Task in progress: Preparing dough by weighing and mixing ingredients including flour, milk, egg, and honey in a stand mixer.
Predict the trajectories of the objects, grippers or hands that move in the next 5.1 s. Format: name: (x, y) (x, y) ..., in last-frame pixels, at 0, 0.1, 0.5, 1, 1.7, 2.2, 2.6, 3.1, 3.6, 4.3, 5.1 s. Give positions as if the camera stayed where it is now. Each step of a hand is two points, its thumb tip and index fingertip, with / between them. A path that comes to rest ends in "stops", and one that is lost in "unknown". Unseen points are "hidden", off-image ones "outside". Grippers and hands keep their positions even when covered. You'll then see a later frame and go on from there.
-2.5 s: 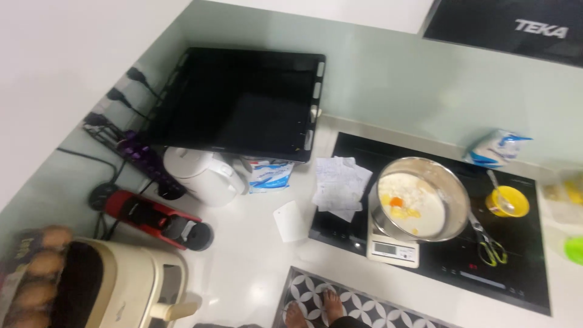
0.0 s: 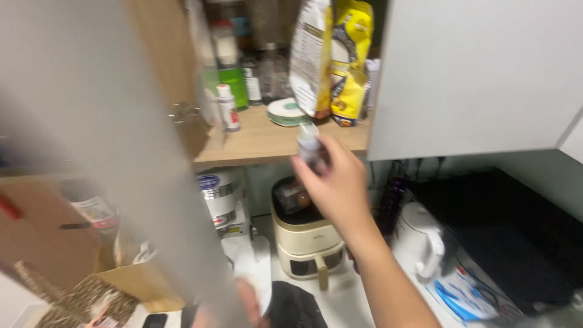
small flip-cap food coloring bottle: (312, 150) (362, 211) outside outside outside outside outside outside outside outside outside
white upper cabinet door: hidden (243, 130) (354, 176) hidden hidden hidden hidden hidden hidden hidden hidden
right hand: (296, 162)/(313, 145) (343, 223)/(359, 204) outside outside outside outside outside outside outside outside outside

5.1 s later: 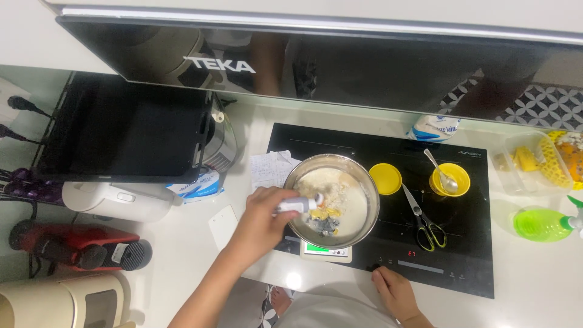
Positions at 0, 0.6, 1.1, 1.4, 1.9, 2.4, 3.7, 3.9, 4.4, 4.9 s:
small flip-cap food coloring bottle: (297, 205) (315, 220) (285, 203) (312, 217) (306, 211) (292, 205) (297, 211) (318, 222) (289, 205) (288, 203)
left hand: (296, 215)/(299, 199) (295, 223)/(306, 212) (288, 210)/(292, 195) (298, 223)/(307, 208) (299, 220)/(303, 204) (297, 214)/(299, 194) (300, 222)/(302, 202) (297, 227)/(306, 215) (292, 212)/(295, 197) (290, 210)/(294, 194)

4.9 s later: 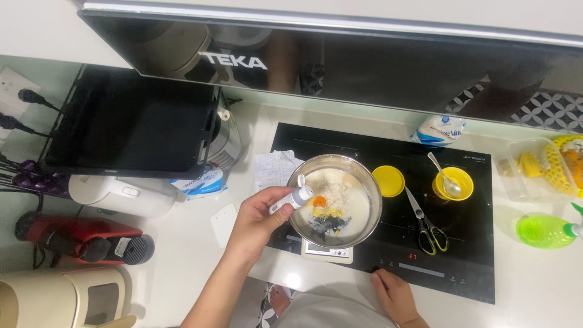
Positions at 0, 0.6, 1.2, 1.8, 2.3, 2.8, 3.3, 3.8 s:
small flip-cap food coloring bottle: (291, 200) (317, 215) (295, 201) (293, 199) (301, 197) (275, 200) (226, 249) outside
left hand: (293, 207)/(297, 192) (304, 223)/(312, 208) (301, 209)/(300, 191) (307, 209)/(292, 175) (312, 206)/(296, 166) (292, 208)/(277, 169) (248, 262)/(173, 213) outside
right hand: (374, 277)/(375, 278) (373, 277)/(375, 278) (374, 277)/(375, 277) (373, 277)/(374, 277) (373, 277)/(373, 276) (355, 293)/(362, 291) (235, 258)/(233, 230) outside

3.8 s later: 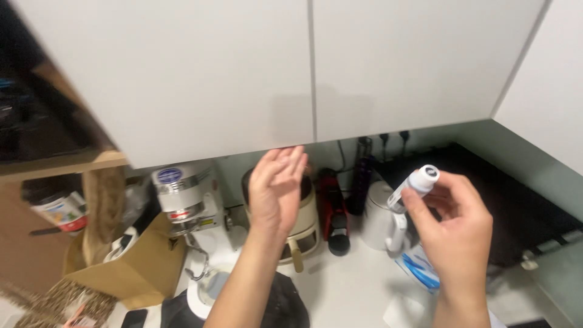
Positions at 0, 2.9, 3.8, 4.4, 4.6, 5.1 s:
steel mixing bowl with ingredients: hidden outside (163, 316) (174, 270) (185, 259) (193, 263)
left hand: (282, 160)/(285, 147) outside outside (148, 279)/(144, 287) (163, 275)/(162, 282) (183, 295)/(188, 299)

